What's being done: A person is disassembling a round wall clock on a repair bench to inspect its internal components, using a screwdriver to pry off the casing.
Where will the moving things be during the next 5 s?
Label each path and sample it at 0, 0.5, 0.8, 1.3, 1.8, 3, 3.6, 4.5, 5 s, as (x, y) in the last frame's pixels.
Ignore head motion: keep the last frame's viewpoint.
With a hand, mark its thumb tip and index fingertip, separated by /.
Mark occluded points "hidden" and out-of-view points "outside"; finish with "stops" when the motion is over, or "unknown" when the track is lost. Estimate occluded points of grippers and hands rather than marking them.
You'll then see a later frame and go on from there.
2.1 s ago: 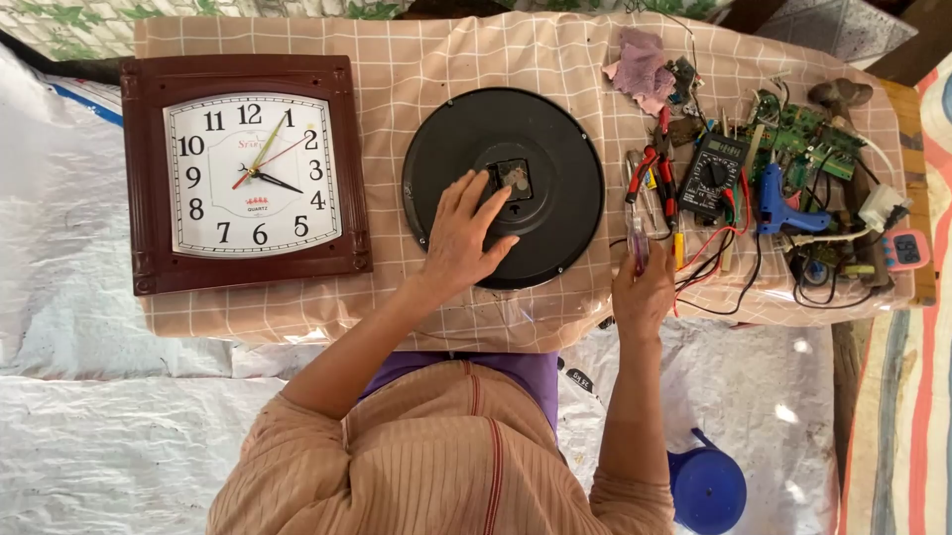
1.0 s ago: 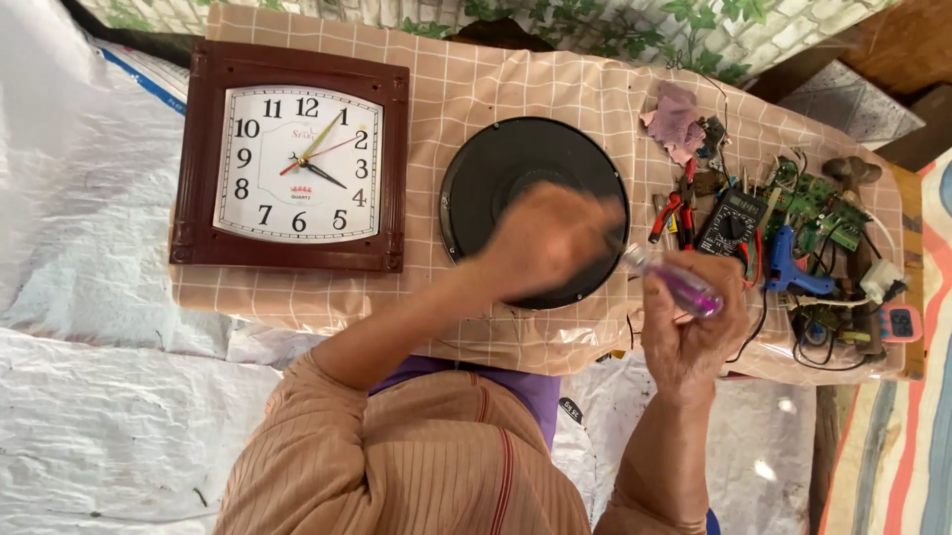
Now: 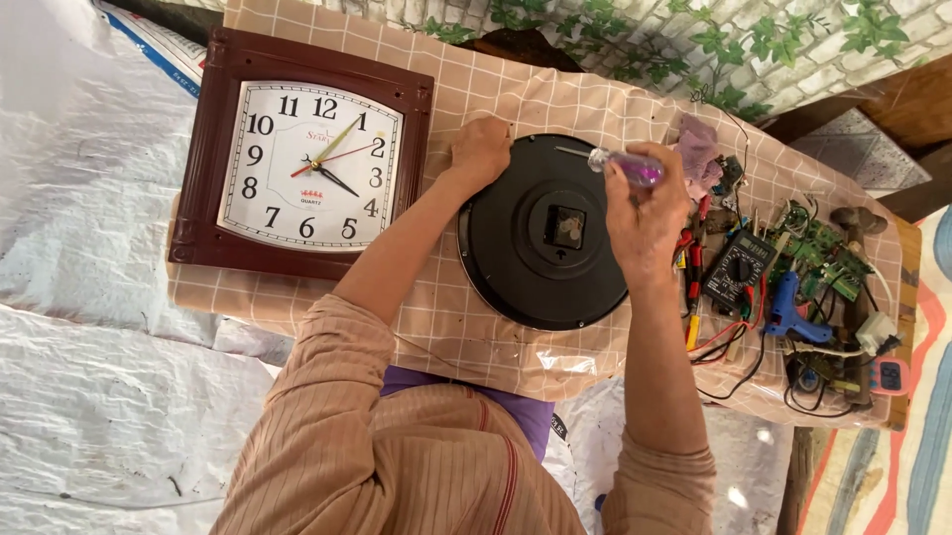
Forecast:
purple-handled screwdriver: (611, 162) (696, 176) (709, 191) (715, 192) (704, 191) (712, 186) stops
left hand: (510, 141)/(505, 145) (643, 185)/(658, 151) (658, 199)/(669, 187) (666, 208)/(676, 198) (684, 205)/(688, 199) (692, 201)/(703, 199) (688, 200)/(695, 200) (689, 209)/(717, 183) (704, 202)/(696, 203)
right hand: (611, 161)/(632, 148) (692, 168)/(713, 168) (706, 184)/(725, 183) (715, 182)/(731, 186) (711, 185)/(727, 181) (716, 178)/(733, 183) (715, 181)/(731, 182) (722, 183)/(726, 179) (712, 188)/(730, 185)

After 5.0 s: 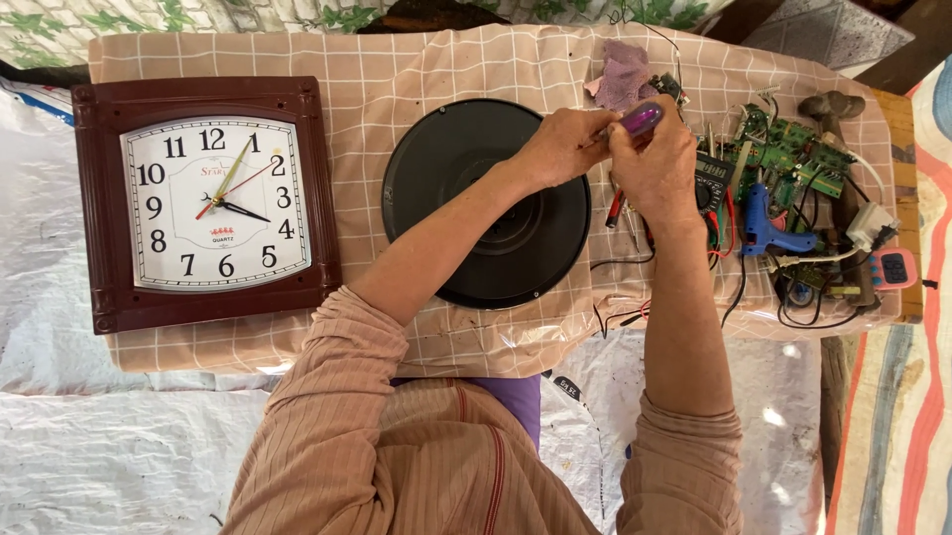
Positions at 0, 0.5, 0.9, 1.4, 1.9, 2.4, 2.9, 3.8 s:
purple-handled screwdriver: (625, 126) (619, 130) (622, 121) (616, 120) (615, 121) (627, 127) (614, 124) (648, 138)
left hand: (620, 144)/(614, 146) (608, 145)/(614, 139) (612, 142)/(609, 149) (631, 143)/(629, 133) (639, 143)/(640, 136) (626, 148)/(639, 129) (614, 144)/(638, 117) (563, 151)/(562, 163)
right hand: (619, 128)/(638, 120) (622, 115)/(633, 99) (623, 118)/(640, 86) (630, 128)/(625, 89) (634, 130)/(618, 88) (640, 125)/(630, 97) (631, 132)/(611, 91) (686, 137)/(689, 100)

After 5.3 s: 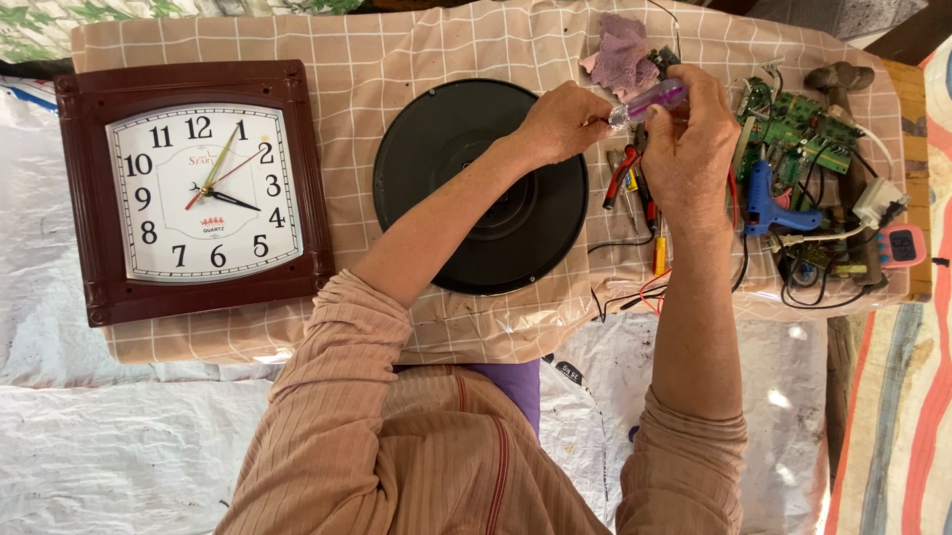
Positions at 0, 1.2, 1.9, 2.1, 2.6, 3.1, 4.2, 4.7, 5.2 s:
purple-handled screwdriver: (631, 110) (626, 116) (627, 113) (627, 113) (631, 114) (628, 114) (666, 137) (679, 221) (657, 260)
left hand: (602, 126)/(591, 140) (604, 131)/(615, 135) (600, 125)/(594, 137) (600, 127)/(592, 139) (603, 126)/(604, 139) (604, 129)/(608, 138) (580, 130)/(565, 129) (563, 138)/(572, 135) (568, 139)/(572, 132)
right hand: (664, 112)/(672, 68) (645, 100)/(654, 75) (646, 99)/(650, 74) (643, 98)/(650, 77) (652, 102)/(657, 77) (654, 105)/(652, 79) (704, 121)/(704, 108) (716, 229)/(727, 215) (689, 274)/(703, 263)

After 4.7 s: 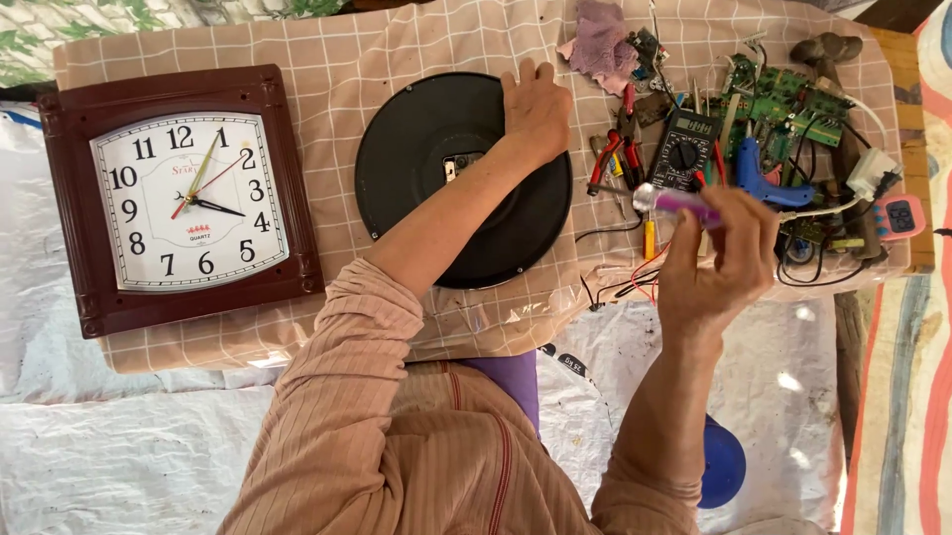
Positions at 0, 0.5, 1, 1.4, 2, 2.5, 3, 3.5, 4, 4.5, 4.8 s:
purple-handled screwdriver: (659, 201) (642, 242) (639, 247) (627, 260) (579, 256) (475, 146) (390, 86) (423, 75) (419, 71) stops
left hand: (547, 126)/(556, 122) (552, 127)/(556, 119) (539, 99)/(528, 107) (340, 135)/(331, 144) (368, 154)/(373, 137) (386, 161)/(392, 164) (398, 117)/(389, 78) (440, 100)/(443, 81) (432, 87)/(432, 87) stops
right hand: (697, 206)/(707, 191) (675, 254)/(688, 242) (675, 261)/(689, 252) (680, 278)/(695, 269) (630, 267)/(645, 261) (517, 127)/(515, 122) (412, 59)/(401, 47) (408, 52)/(395, 44) (403, 49)/(393, 40) (399, 50)/(389, 42) (395, 51)/(384, 40)

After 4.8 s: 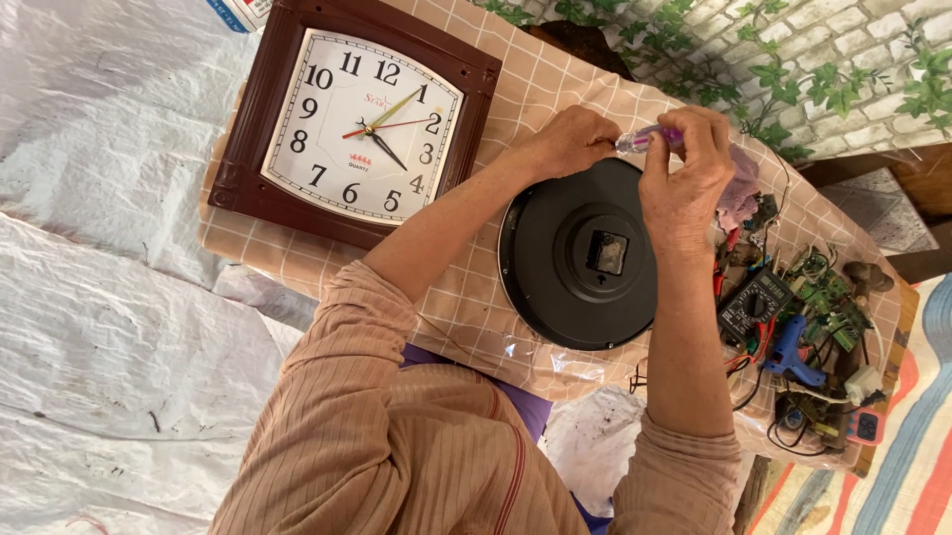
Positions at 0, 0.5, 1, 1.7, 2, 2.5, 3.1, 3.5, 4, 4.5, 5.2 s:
left hand: (611, 149)/(617, 147) (611, 144)/(606, 153) (614, 142)/(598, 150) (614, 142)/(600, 151) (615, 142)/(600, 150) (616, 143)/(600, 151) (612, 147)/(597, 152) (610, 147)/(595, 153) (597, 153)/(609, 147) (599, 153)/(608, 150) (628, 144)/(649, 131)
right hand: (658, 130)/(665, 121) (665, 127)/(667, 104) (673, 130)/(671, 98) (678, 133)/(672, 97) (676, 131)/(673, 97) (675, 132)/(672, 99) (664, 119)/(675, 95) (649, 126)/(670, 108) (653, 123)/(676, 105) (657, 123)/(679, 105) (657, 125)/(671, 102)

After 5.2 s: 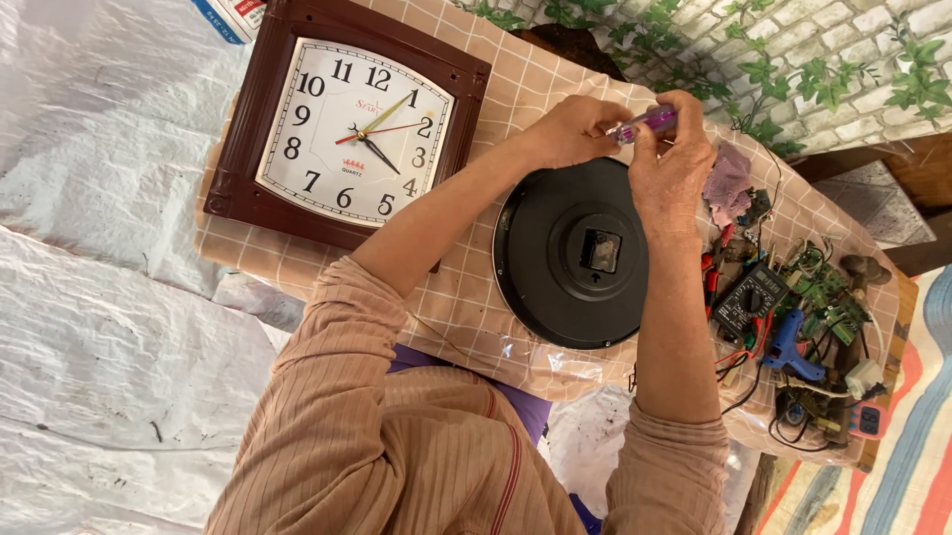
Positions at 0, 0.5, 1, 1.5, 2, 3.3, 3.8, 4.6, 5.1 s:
left hand: (617, 145)/(637, 132) (623, 145)/(624, 128) (625, 145)/(636, 95) (632, 140)/(624, 123) (635, 142)/(629, 130) (624, 156)/(620, 144) (618, 161)/(609, 145) (616, 160)/(607, 147) (619, 157)/(614, 139)
right hand: (643, 125)/(656, 102) (646, 119)/(664, 79) (644, 116)/(652, 88) (635, 107)/(658, 94) (645, 114)/(654, 103) (630, 131)/(644, 97) (623, 128)/(646, 111) (620, 132)/(642, 87) (618, 129)/(644, 98)

